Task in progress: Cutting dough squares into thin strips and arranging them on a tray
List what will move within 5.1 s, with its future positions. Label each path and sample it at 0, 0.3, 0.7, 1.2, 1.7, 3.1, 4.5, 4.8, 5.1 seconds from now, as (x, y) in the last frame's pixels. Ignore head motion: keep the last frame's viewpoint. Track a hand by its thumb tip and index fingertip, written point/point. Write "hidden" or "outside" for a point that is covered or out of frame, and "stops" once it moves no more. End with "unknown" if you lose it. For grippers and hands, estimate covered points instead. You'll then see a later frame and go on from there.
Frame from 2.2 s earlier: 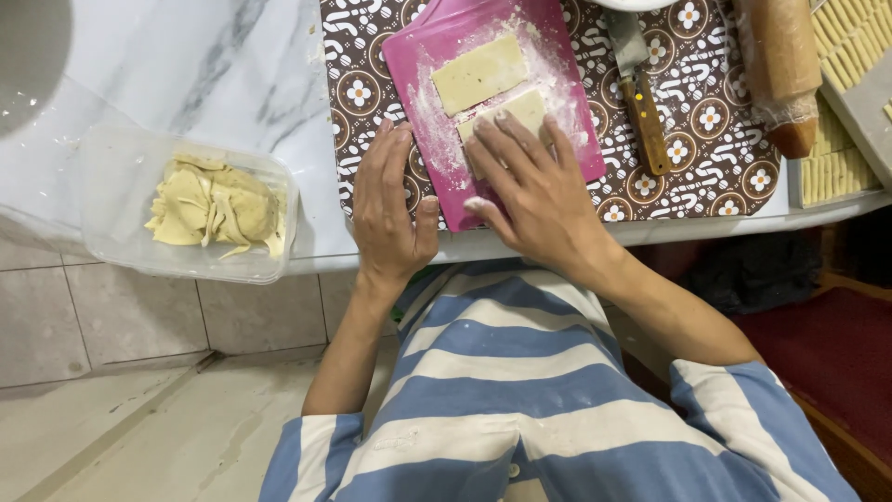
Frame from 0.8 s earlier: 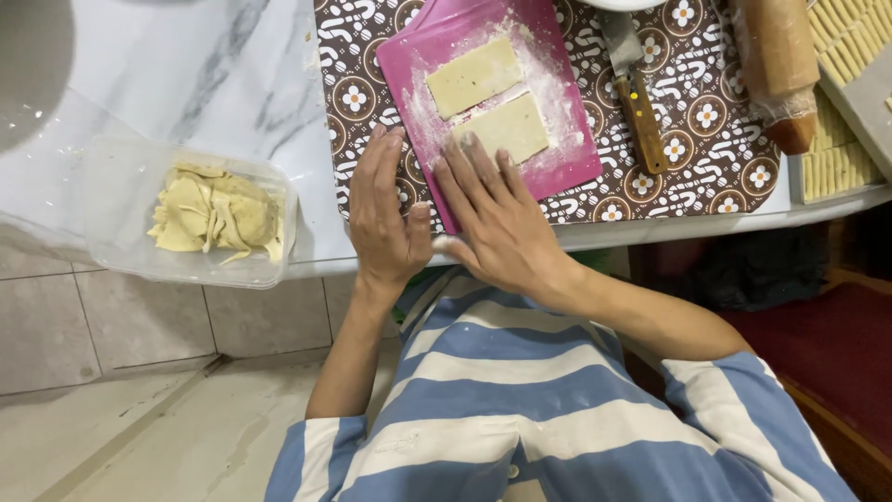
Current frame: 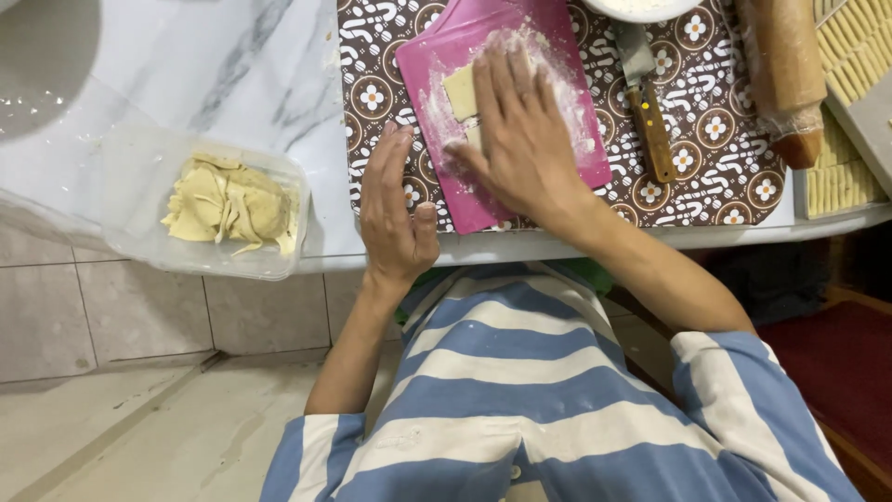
flat dough rectangle: (513, 137) (513, 137) (513, 137) (497, 136) (487, 135) (487, 151) (485, 145) stops
flat dough rectangle with a dark speck: (485, 81) (521, 56) (534, 36) (527, 44) stops
left hand: (423, 200)/(409, 138) (424, 198)/(407, 135) (449, 182)/(425, 136) (473, 164)/(470, 129) (455, 136)/(454, 109) (499, 230)/(487, 176) (554, 243)/(546, 167) (503, 191)/(475, 119) (562, 198)/(540, 119)
right hand: (448, 138)/(484, 58) (454, 168)/(464, 86) (476, 104)/(496, 24) (523, 187)/(510, 141) (498, 190)/(504, 159) (490, 184)/(498, 117) (625, 152)/(651, 98) (667, 156)/(684, 104) (649, 165)/(667, 103)

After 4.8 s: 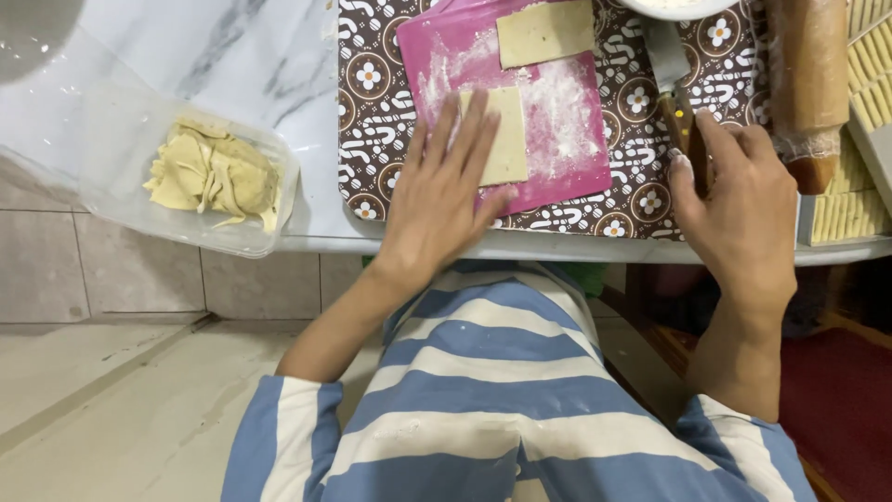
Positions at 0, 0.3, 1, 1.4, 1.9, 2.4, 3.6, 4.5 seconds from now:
wooden-handled knife: (672, 88) (663, 96) (689, 153) (573, 109) (562, 105) stops
left hand: (513, 186)/(491, 110) (573, 199)/(557, 115) (576, 225)/(561, 143) (509, 279)/(527, 227) (479, 175)/(467, 110) (478, 171)/(463, 108) stops
right hand: (685, 165)/(707, 112) (665, 172)/(690, 110) (738, 222)/(747, 160) (619, 142)/(616, 94) (629, 114)/(567, 92) (620, 101)/(557, 92) (595, 130)/(553, 96) (607, 119)/(563, 95)

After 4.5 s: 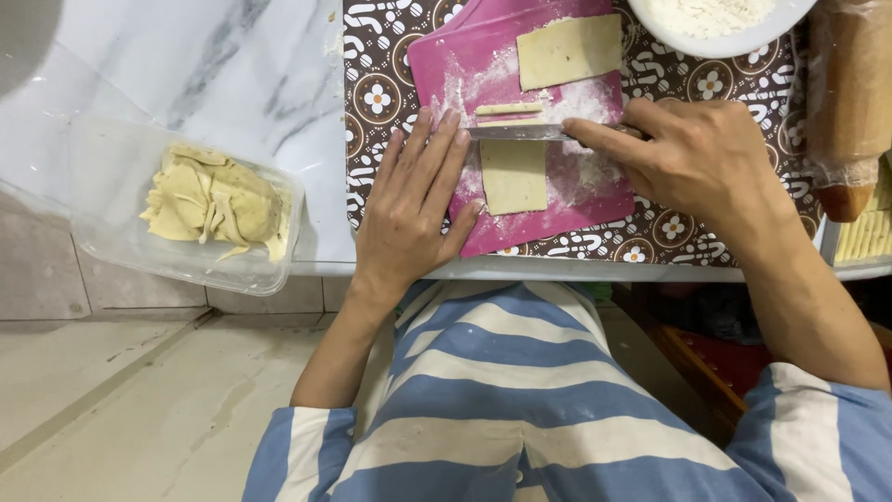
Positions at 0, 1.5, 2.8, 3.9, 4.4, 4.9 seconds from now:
left hand: (480, 196)/(464, 134) (474, 190)/(461, 129) (470, 193)/(461, 133) (466, 189)/(456, 132) (463, 190)/(450, 131) (459, 186)/(460, 142)
right hand: (618, 142)/(572, 118) (606, 133)/(557, 112) (618, 135)/(557, 121) (609, 150)/(555, 114) (601, 130)/(549, 111) (616, 138)/(559, 124)

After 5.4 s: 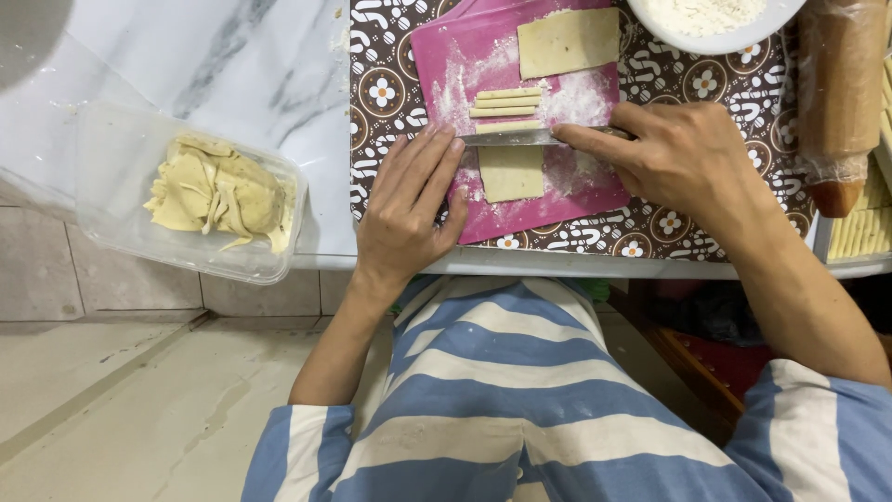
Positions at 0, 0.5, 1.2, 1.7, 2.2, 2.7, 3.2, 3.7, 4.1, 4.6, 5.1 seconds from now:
wooden-handled knife: (559, 135) (556, 132) (553, 127) (548, 118) (554, 130) (554, 132) (552, 132) (552, 133) (554, 128) (557, 134) (565, 141)
left hand: (457, 184)/(461, 142) (458, 183)/(459, 140) (460, 183)/(452, 127) (459, 180)/(453, 118) (456, 182)/(454, 130) (455, 181)/(455, 131) (458, 180)/(455, 131) (458, 178)/(454, 127) (455, 177)/(450, 127) (457, 173)/(446, 118) (446, 175)/(446, 117)
right hand: (612, 144)/(553, 124) (594, 145)/(547, 120) (598, 139)/(548, 112) (602, 119)/(542, 105) (608, 131)/(551, 116) (600, 137)/(551, 119) (592, 142)/(547, 116) (586, 146)/(546, 114) (596, 134)/(550, 109) (599, 140)/(557, 121) (614, 147)/(567, 125)

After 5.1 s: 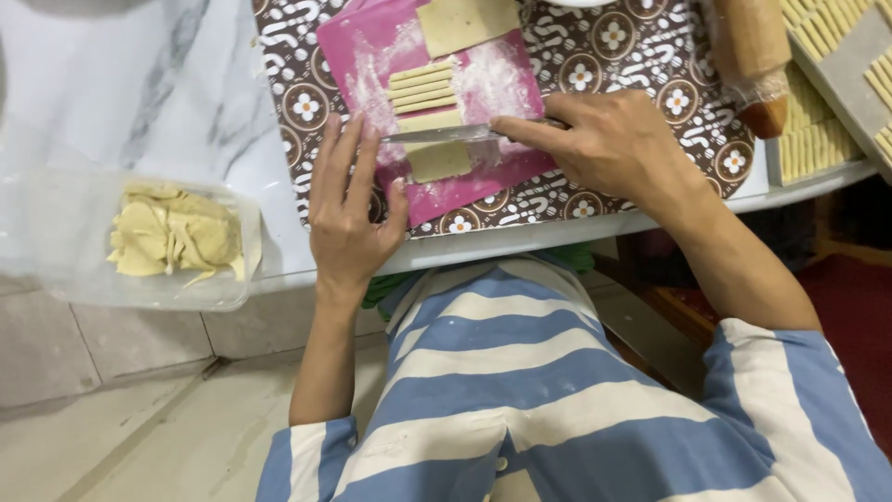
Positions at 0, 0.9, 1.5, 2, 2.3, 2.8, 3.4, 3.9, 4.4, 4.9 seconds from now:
flat dough rectangle with a dark speck: (468, 20) (468, 20) (468, 20) (468, 20) (468, 20) (468, 20) (468, 20) (466, 27) (461, 40) (491, 125)
wooden-handled knife: (498, 130) (497, 123) (495, 125) (493, 124) (493, 122) (490, 119) (539, 78) (591, 78) (603, 79) (654, 109)
left hand: (393, 183)/(376, 128) (405, 181)/(394, 137) (405, 182)/(394, 138) (404, 181)/(394, 137) (404, 181)/(395, 142) (408, 181)/(385, 130) (412, 152)/(383, 96) (457, 44)/(434, 1) (451, 31)/(462, 23) (474, 74)/(500, 93)
right hand: (546, 126)/(495, 114) (537, 119)/(491, 109) (535, 118)/(492, 111) (533, 118)/(489, 112) (538, 123)/(484, 103) (524, 119)/(480, 102) (570, 98)/(545, 69) (601, 104)/(594, 58) (610, 105)/(602, 60) (656, 138)/(649, 94)

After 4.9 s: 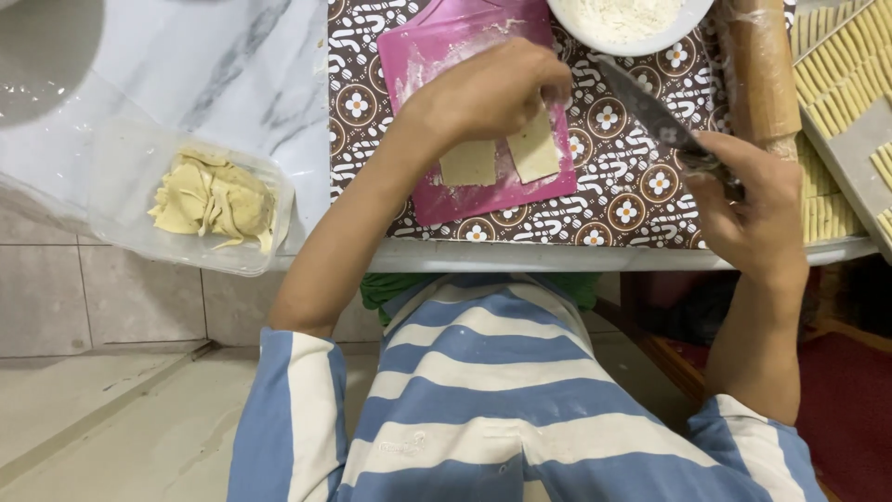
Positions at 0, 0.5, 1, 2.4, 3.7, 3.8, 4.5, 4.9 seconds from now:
flat dough rectangle with a dark speck: (531, 139) (531, 132) (505, 158) stops
wooden-handled knife: (690, 146) (603, 127) (563, 172) (581, 154) (581, 154) (585, 151) (582, 159) (578, 159)
left hand: (522, 89)/(545, 111) (541, 199)/(545, 140) (520, 206)/(505, 175) (511, 183)/(496, 122) (505, 183)/(492, 116) stops
right hand: (687, 174)/(687, 131) (600, 148)/(594, 119) (558, 195)/(545, 159) (631, 173)/(596, 139) (633, 174)/(593, 143) (642, 168)/(596, 137) (622, 177)/(592, 147) (626, 182)/(589, 147)

